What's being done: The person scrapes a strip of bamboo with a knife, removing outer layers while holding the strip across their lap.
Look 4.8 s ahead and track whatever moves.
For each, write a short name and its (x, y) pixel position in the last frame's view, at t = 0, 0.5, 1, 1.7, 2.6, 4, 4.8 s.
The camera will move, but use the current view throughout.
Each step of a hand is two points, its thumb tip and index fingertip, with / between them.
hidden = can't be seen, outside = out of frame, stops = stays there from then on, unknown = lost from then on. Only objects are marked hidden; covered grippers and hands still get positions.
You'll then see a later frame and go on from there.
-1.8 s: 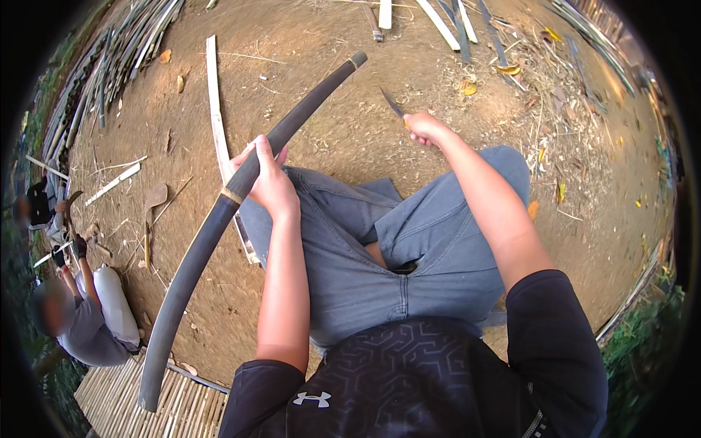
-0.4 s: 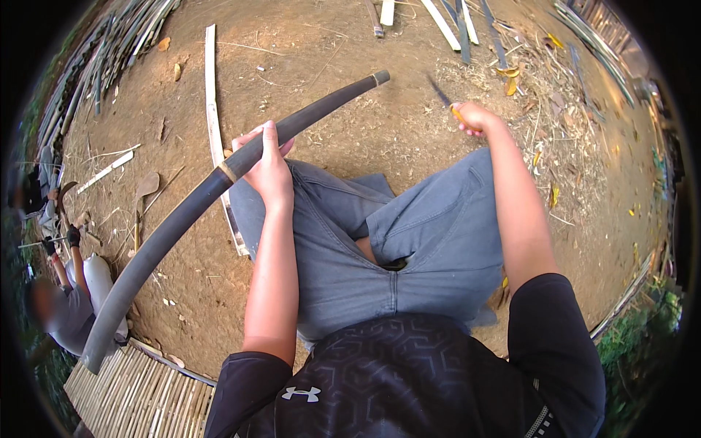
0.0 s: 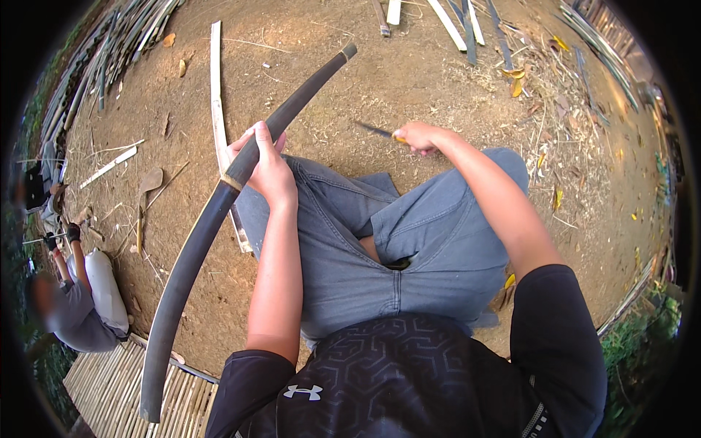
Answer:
small knife with yellow handle: (383, 132) (379, 109) (404, 99) (418, 100) (449, 94) (360, 97) (354, 96)
left hand: (260, 124)/(254, 134) (260, 124)/(255, 134) (260, 124)/(254, 135) (262, 123)/(256, 134) (261, 124)/(254, 134) (298, 122)/(291, 127) (288, 120)/(284, 126)
right hand: (396, 133)/(404, 144) (394, 113)/(403, 119) (417, 108)/(423, 113) (424, 107)/(432, 116) (455, 101)/(456, 107) (383, 109)/(389, 116) (372, 107)/(373, 111)

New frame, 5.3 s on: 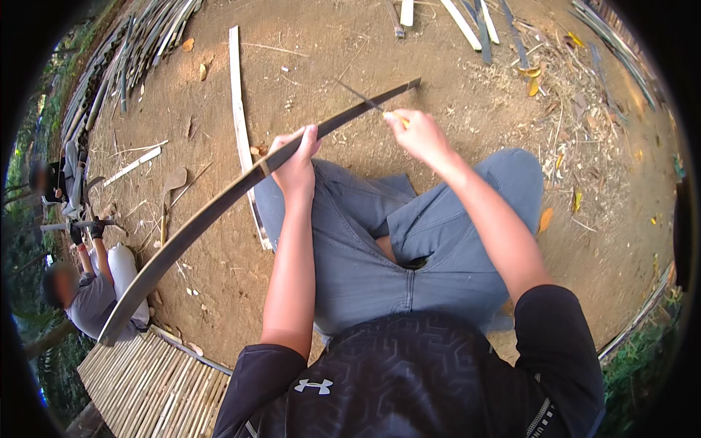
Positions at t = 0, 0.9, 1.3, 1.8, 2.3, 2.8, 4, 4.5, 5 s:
long bamboo strip with dark outer skin: (263, 169) (262, 173) (263, 171) (266, 173) (269, 171) (268, 166) (272, 180) (281, 177) (277, 177)
small knife with yellow handle: (370, 102) (364, 109) (375, 101) (381, 97) (398, 96) (417, 90) stops
left hand: (310, 128)/(306, 134) (309, 131)/(304, 140) (310, 127)/(304, 135) (311, 127)/(307, 136) (312, 126)/(308, 133) (310, 124)/(308, 132) (330, 138)/(320, 146) (339, 145)/(325, 150) (335, 141)/(323, 147)
right hand: (385, 117)/(390, 122) (383, 119)/(392, 128) (399, 108)/(405, 120) (406, 104)/(413, 115) (413, 100)/(419, 109) (419, 99)/(424, 106) (429, 103)/(434, 108) (427, 103)/(433, 104) (433, 100)/(440, 103)

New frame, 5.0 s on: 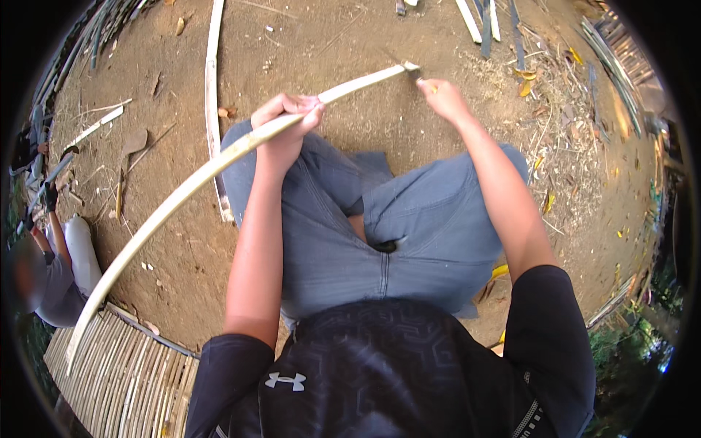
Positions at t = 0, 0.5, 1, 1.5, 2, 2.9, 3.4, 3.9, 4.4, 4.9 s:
long bamboo strip with dark outer skin: (250, 141) (244, 133) (243, 126) (243, 125) (235, 133) (235, 127) (231, 125) (237, 132) (247, 144) (237, 144)
left hand: (321, 106)/(306, 111) (309, 102)/(295, 110) (303, 98)/(290, 107) (304, 92)/(291, 103) (298, 96)/(285, 105) (295, 90)/(283, 101) (290, 89)/(279, 101) (300, 97)/(288, 103) (318, 109)/(300, 116) (310, 105)/(294, 112)

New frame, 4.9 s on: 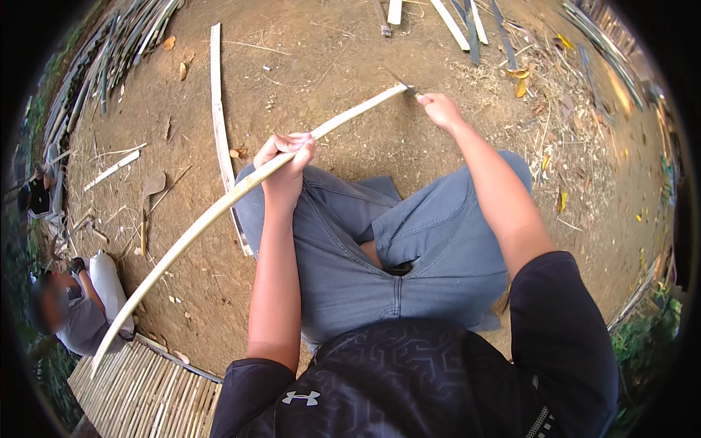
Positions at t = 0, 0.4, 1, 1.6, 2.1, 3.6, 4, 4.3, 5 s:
long bamboo strip with dark outer skin: (248, 184) (250, 182) (246, 176) (259, 188) (256, 188) (265, 195) (264, 196) (266, 195) (256, 181)
small knife with yellow handle: (407, 87) (410, 88) (412, 86) (411, 86) (413, 84) (405, 81) (407, 83) (406, 82) (383, 87)
left hand: (311, 141)/(296, 150) (312, 143)/(299, 151) (301, 137)/(288, 145) (322, 149)/(311, 148) (323, 150)/(312, 129) (332, 156)/(322, 147) (329, 156)/(319, 149) (332, 155)/(322, 147) (318, 142)/(308, 135)
right hand: (422, 96)/(425, 104) (416, 100)/(418, 108) (419, 99)/(422, 104) (425, 93)/(439, 95) (424, 92)/(438, 94) (416, 87)/(432, 89) (411, 89)/(428, 94) (419, 89)/(432, 92) (399, 101)/(404, 117)

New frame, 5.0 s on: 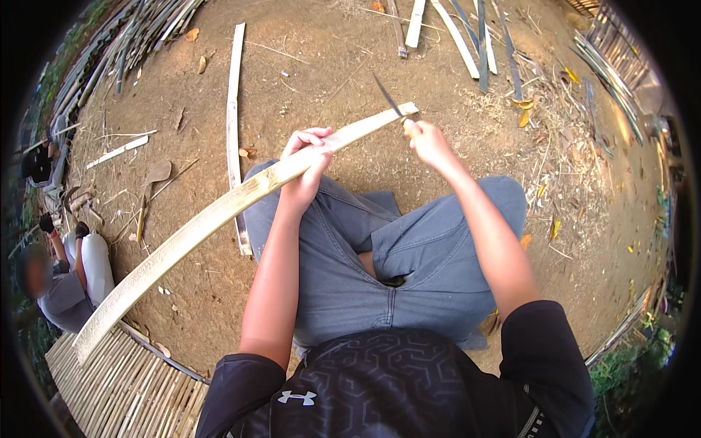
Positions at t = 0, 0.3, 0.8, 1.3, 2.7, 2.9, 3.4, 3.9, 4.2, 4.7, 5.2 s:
long bamboo strip with dark outer skin: (267, 180) (282, 187) (286, 188) (273, 178) (255, 165) (253, 163) (253, 169) (253, 163) (249, 162) (248, 166) (254, 161)
small knife with yellow handle: (394, 106) (378, 136) (378, 142) (377, 144) (371, 126) (379, 119) (360, 123) (393, 120) (371, 118) (371, 124) (389, 119)
left hand: (331, 151)/(322, 143) (356, 164)/(342, 155) (357, 157)/(347, 159) (337, 145)/(334, 147) (310, 129)/(310, 132) (309, 127)/(309, 130) (309, 128)/(308, 131) (305, 126)/(305, 129) (300, 123)/(300, 124) (300, 126)/(300, 127) (309, 128)/(310, 132)
right hand: (408, 121)/(411, 137) (392, 155)/(395, 162) (390, 160)/(393, 170) (385, 156)/(389, 163) (373, 140)/(377, 149) (379, 137)/(380, 149) (374, 143)/(376, 153) (385, 136)/(386, 147) (373, 139)/(380, 145) (377, 138)/(383, 146) (387, 133)/(390, 142)

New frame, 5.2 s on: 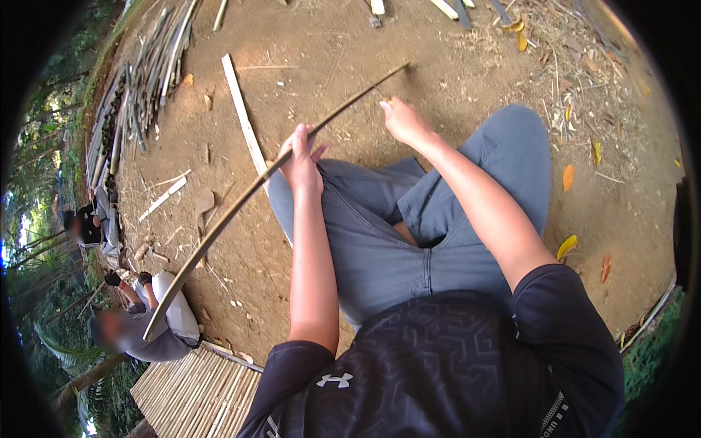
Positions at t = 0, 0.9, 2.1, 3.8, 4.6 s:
long bamboo strip with dark outer skin: (266, 174) (266, 180) (267, 187) (275, 192) (278, 180)
small knife with yellow handle: (378, 92) (374, 97) (368, 98) (365, 106) (371, 103)
left hand: (300, 130)/(306, 132) (306, 133)/(311, 137) (304, 132)/(310, 134) (323, 135)/(323, 139) (321, 136)/(313, 142)
right hand: (381, 106)/(389, 113) (377, 111)/(389, 115) (386, 110)/(395, 118) (377, 116)/(391, 121) (379, 121)/(393, 125)

